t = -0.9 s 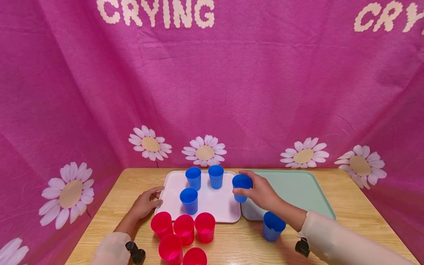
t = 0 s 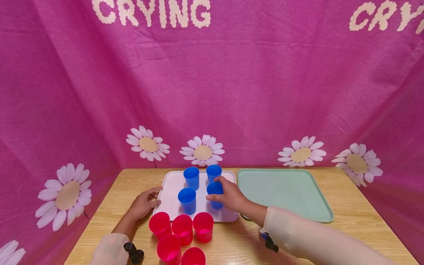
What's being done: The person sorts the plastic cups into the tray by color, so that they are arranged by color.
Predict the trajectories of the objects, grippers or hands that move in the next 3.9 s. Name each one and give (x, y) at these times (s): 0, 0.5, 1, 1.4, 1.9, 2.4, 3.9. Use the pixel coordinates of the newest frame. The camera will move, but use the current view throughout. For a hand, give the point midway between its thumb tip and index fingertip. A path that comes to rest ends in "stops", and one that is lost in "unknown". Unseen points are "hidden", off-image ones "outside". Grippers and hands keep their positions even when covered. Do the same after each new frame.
blue plastic cup: (264, 236) (264, 236) (264, 236) (264, 236) (264, 236) (264, 236) (271, 223)
right hand: (213, 185) (207, 188) (208, 188) (213, 185) (232, 183) (252, 189) (268, 213)

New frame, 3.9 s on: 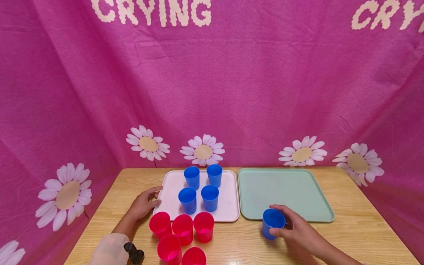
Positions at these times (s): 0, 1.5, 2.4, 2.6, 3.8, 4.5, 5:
blue plastic cup: (272, 224) (240, 193) (228, 187) stops
right hand: (268, 213) (238, 184) (227, 178) (227, 179) (244, 180) (283, 180) (314, 180)

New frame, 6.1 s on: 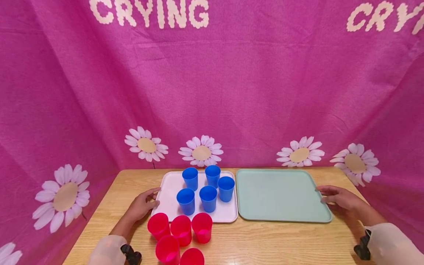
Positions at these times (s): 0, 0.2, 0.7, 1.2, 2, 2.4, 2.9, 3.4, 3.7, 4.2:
red plastic cup: (159, 225) (159, 225) (159, 225) (159, 225) (159, 225) (152, 217) (164, 187) (207, 173) (227, 170) (249, 170)
left hand: (165, 193) (164, 194) (156, 203) (160, 213) (165, 217) (157, 208) (168, 179) (210, 165) (230, 161) (251, 162)

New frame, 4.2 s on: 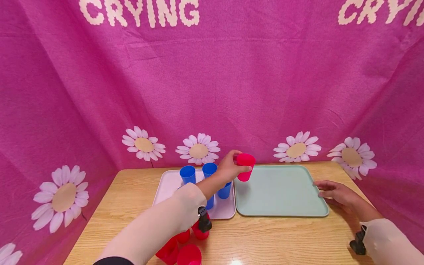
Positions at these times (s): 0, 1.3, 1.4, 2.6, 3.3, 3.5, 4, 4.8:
left hand: (247, 159) (249, 164) (248, 164) (246, 155) (222, 162) (213, 168) (184, 192) (169, 232)

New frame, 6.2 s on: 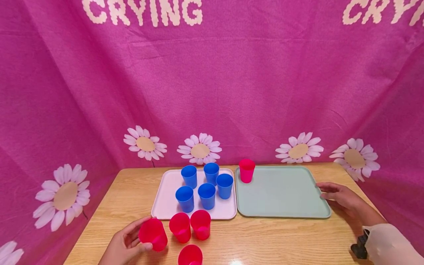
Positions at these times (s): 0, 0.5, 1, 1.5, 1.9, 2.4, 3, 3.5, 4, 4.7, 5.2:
red plastic cup: (154, 234) (160, 198) (198, 187) (231, 184) (247, 187) (252, 187) (252, 189) (252, 192) stops
left hand: (159, 222) (164, 189) (201, 176) (236, 174) (249, 176) (253, 176) (253, 180) (253, 183) (254, 184) (254, 185) (241, 188)

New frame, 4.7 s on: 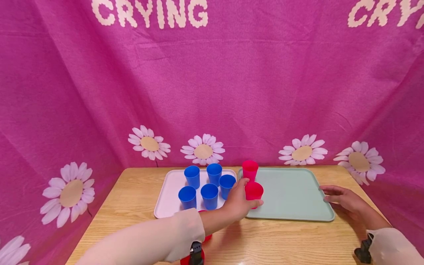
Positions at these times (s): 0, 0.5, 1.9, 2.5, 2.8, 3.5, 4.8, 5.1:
red plastic cup: (183, 220) (183, 220) (183, 220) (182, 224) (182, 224) (181, 219) (251, 186) (267, 189)
left hand: (257, 186) (244, 189) (188, 208) (190, 213) (190, 215) (187, 211) (253, 178) (269, 179)

